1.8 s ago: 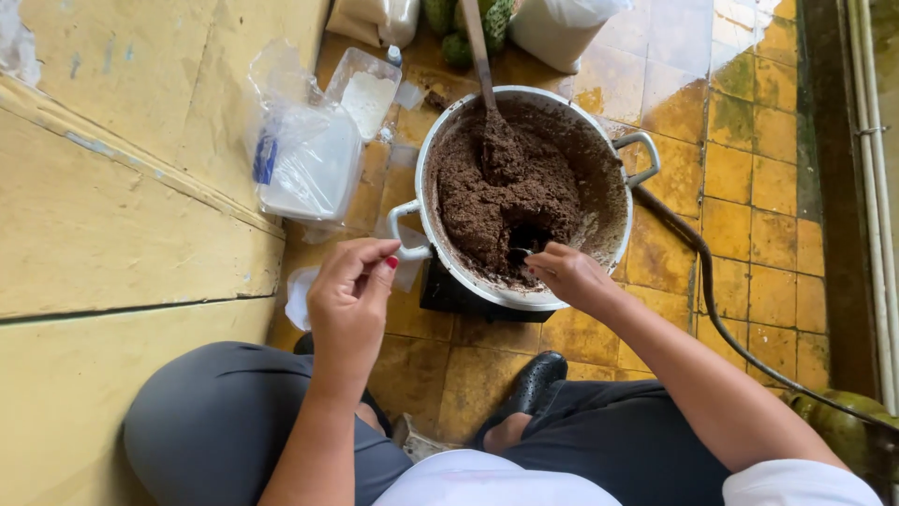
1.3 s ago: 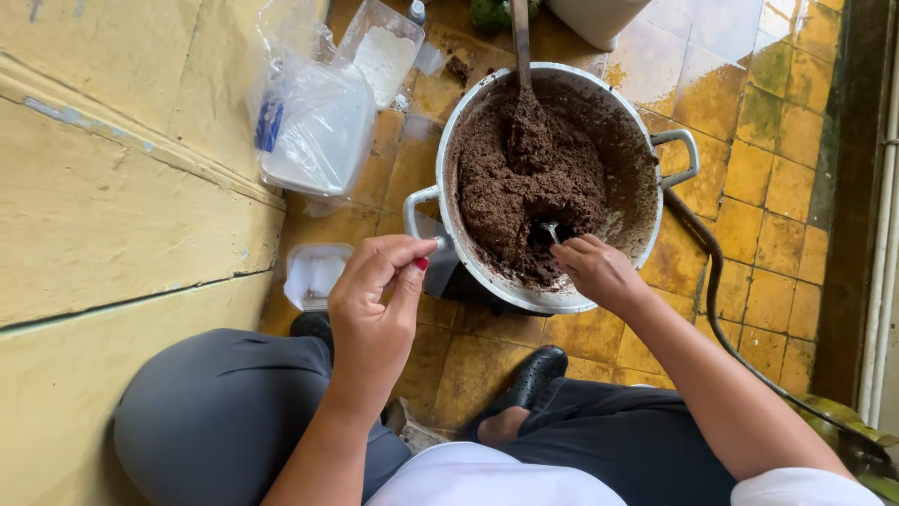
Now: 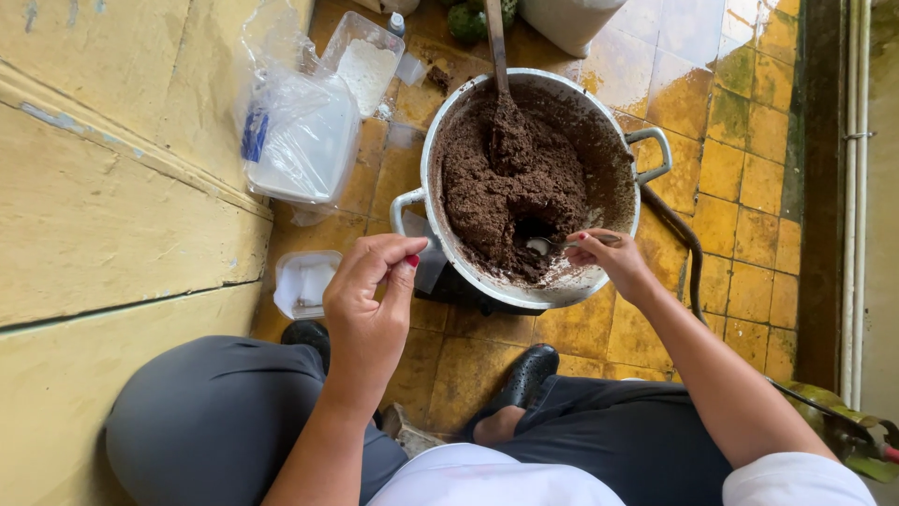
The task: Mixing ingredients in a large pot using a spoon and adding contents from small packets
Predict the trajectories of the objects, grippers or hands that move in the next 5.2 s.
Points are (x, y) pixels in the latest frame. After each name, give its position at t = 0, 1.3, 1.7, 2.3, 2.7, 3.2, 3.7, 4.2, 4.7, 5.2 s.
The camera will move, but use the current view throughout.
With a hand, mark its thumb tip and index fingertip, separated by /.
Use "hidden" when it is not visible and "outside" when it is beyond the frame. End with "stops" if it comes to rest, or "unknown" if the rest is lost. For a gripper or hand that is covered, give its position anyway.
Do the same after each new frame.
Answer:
small metal spoon: (565, 245) (519, 247) (492, 263) (484, 260) (493, 264) (496, 268) (509, 257) (515, 258) (533, 270) (506, 276)
small clear plastic wrapper: (426, 257) (428, 261) (422, 258) (430, 241) (437, 251) (437, 248) (435, 248) (449, 258) (466, 254) (467, 256)
left hand: (407, 251)/(425, 242) (406, 256)/(423, 248) (401, 259)/(424, 254) (410, 262)/(431, 250) (421, 262)/(440, 249) (420, 262)/(440, 245) (425, 262)/(440, 237) (435, 267)/(446, 238) (455, 270)/(455, 245) (463, 275)/(460, 246)
right hand: (579, 240)/(569, 241) (547, 242)/(532, 242) (510, 272)/(498, 266) (492, 276)/(482, 266) (505, 275)/(496, 266) (502, 277)/(494, 267) (523, 267)/(513, 257) (548, 273)/(534, 258) (555, 318)/(547, 287) (516, 326)/(506, 299)

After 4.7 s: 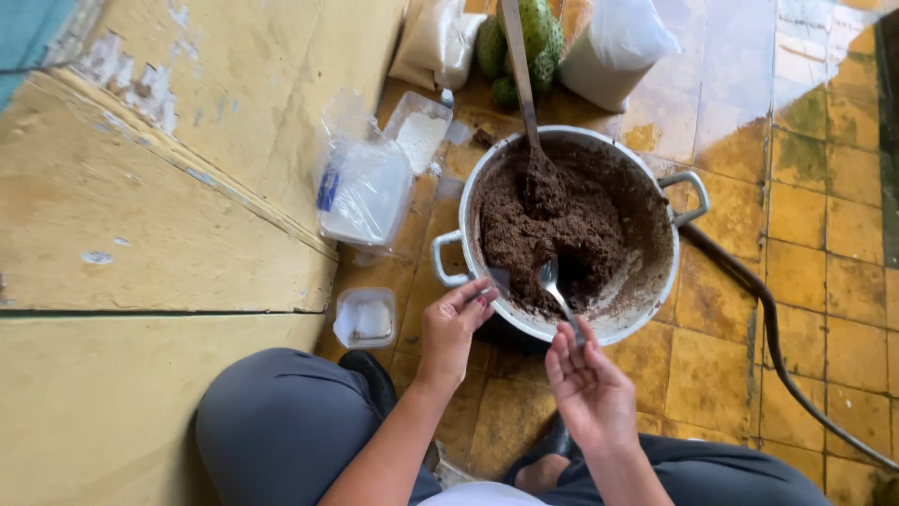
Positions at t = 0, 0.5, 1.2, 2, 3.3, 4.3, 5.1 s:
small metal spoon: (560, 299) (536, 306) (519, 319) (559, 301) (585, 309) stops
small clear plastic wrapper: (496, 284) (496, 285) (492, 288) (488, 288) (527, 339) (530, 339) (555, 361)
left hand: (486, 298)/(486, 276) (491, 301)/(490, 276) (487, 312)/(484, 275) (477, 306)/(472, 270) (512, 327)/(518, 324) (536, 356)/(535, 322) (535, 344)/(553, 348)
right hand: (582, 345)/(575, 317) (546, 354)/(537, 328) (538, 359)/(532, 334) (567, 338)/(565, 310) (540, 350)/(536, 333) (557, 348)/(542, 326) (568, 361)/(569, 355)

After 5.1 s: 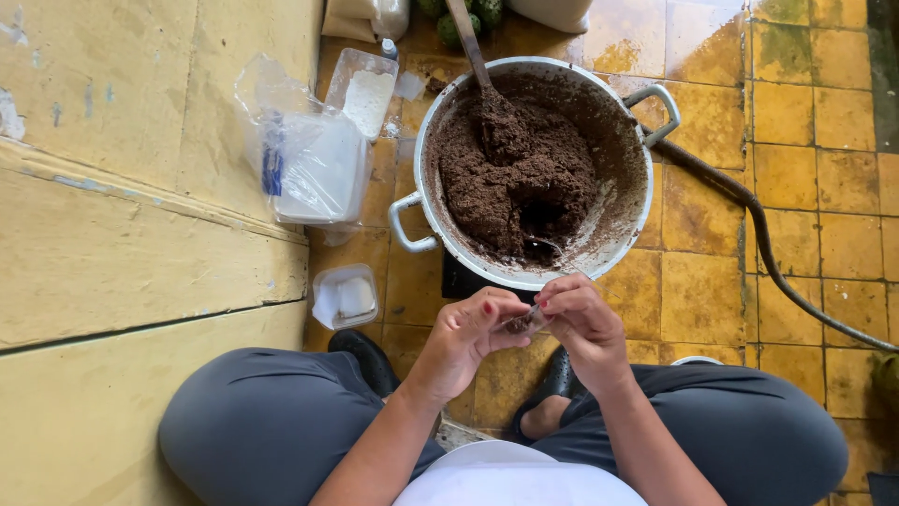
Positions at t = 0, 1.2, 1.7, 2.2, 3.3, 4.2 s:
left hand: (504, 304)/(525, 305) (519, 321)/(520, 300) (519, 326)/(528, 307) (519, 326)/(529, 306) (520, 315)/(523, 293) (514, 318)/(517, 313)
right hand: (542, 315)/(542, 309) (543, 319)/(540, 314) (533, 318)/(522, 289) (544, 324)/(506, 290) (537, 320)/(539, 299) (534, 311)/(531, 318)

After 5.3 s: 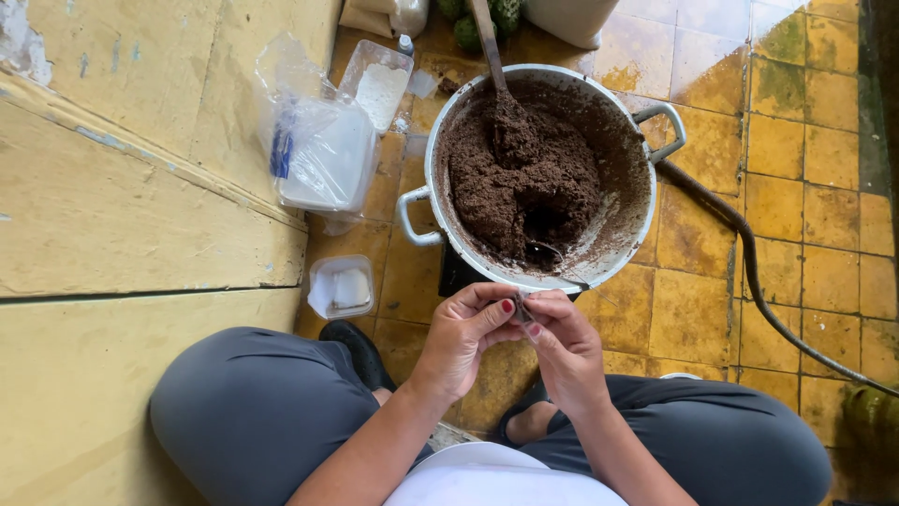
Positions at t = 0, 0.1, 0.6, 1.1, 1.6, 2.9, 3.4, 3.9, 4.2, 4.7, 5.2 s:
small clear plastic wrapper: (521, 309) (521, 309) (529, 309) (531, 311) (532, 314) stops
left hand: (513, 301)/(515, 294) (514, 301)/(516, 294) (514, 310)/(516, 299) (521, 314)/(522, 302) (522, 321)/(523, 309) (524, 316)/(526, 295) (526, 321)/(531, 304) (524, 324)/(523, 309) (527, 325)/(526, 311) stops
right hand: (531, 323)/(528, 303) (531, 322)/(529, 301) (543, 323)/(542, 308) (543, 326)/(546, 321) (542, 328)/(547, 319) (552, 312)/(536, 306) (547, 319)/(540, 303) (543, 323)/(542, 308) (548, 325)/(542, 315) (545, 328)/(542, 320) (541, 326)/(537, 321)

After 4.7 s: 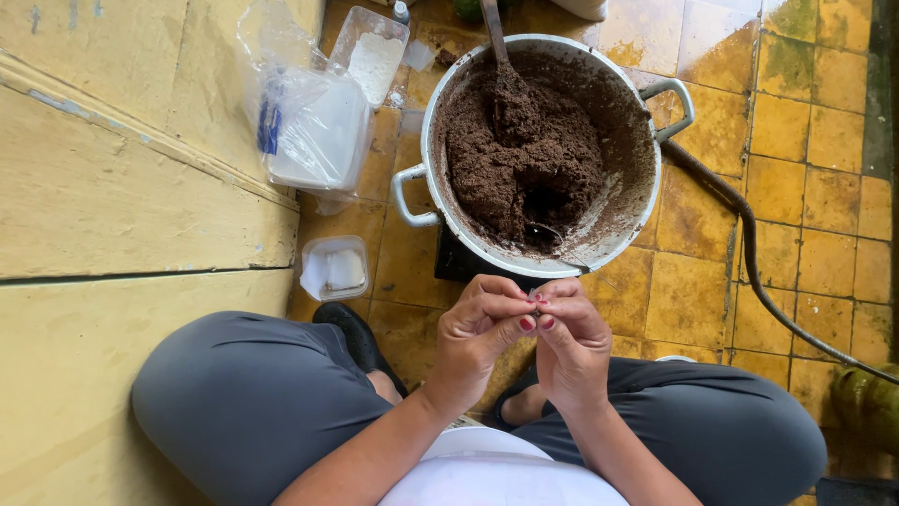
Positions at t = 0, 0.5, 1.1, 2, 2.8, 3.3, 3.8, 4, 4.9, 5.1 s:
small clear plastic wrapper: (535, 311) (533, 306) (526, 302) (580, 298) (673, 430) hidden hidden hidden hidden hidden
left hand: (528, 316)/(528, 302) (526, 313)/(527, 304) (521, 304)/(523, 298) (516, 328)/(518, 307) (418, 263)/(422, 244) (326, 214)/(342, 227) (333, 270)/(334, 256) (323, 281)/(301, 255) (322, 267)/(325, 268) (323, 263)/(323, 265)
right hand: (544, 315)/(542, 306) (541, 313)/(537, 307) (531, 305)/(529, 301) (601, 313)/(600, 294) (686, 440)/(695, 431) (758, 392)/(777, 387) (715, 382)/(718, 366) (699, 384)/(704, 362) (688, 363)/(685, 345) (693, 362)/(692, 346)

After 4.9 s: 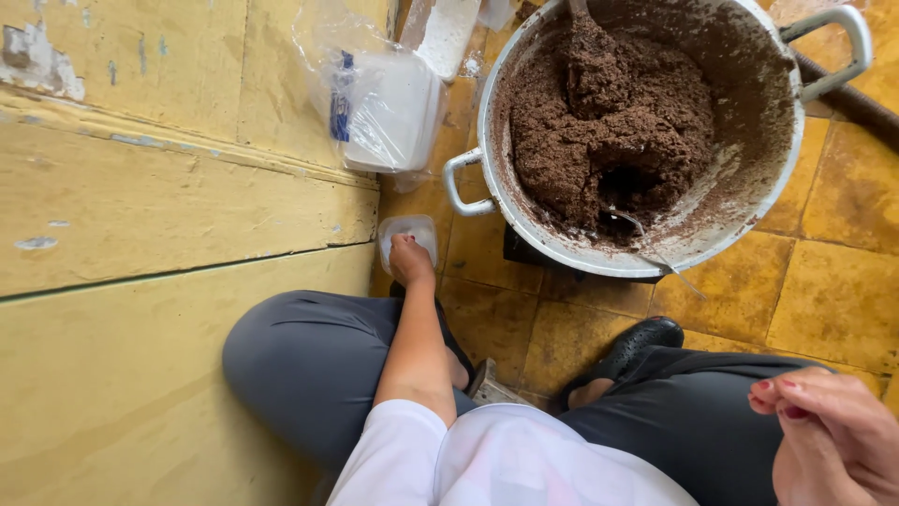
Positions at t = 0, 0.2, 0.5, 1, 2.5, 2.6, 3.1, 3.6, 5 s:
small metal spoon: (643, 245) (643, 245) (643, 245) (643, 245) (643, 245) (643, 245) (643, 245) (643, 245) (628, 199)
small clear plastic wrapper: hidden hidden hidden hidden hidden hidden (408, 198) (411, 204) (544, 284)
left hand: (407, 240)/(410, 240) (407, 237)/(407, 238) (414, 238)/(417, 228) (406, 232)/(412, 232) (400, 230)/(401, 227) (402, 228)/(403, 225) (406, 223)/(407, 218) (415, 227)/(412, 222) (537, 291)/(546, 280)
right hand: (790, 409)/(788, 386) (797, 409)/(799, 389) (816, 417)/(822, 396) (819, 417)/(828, 404) outside outside unknown

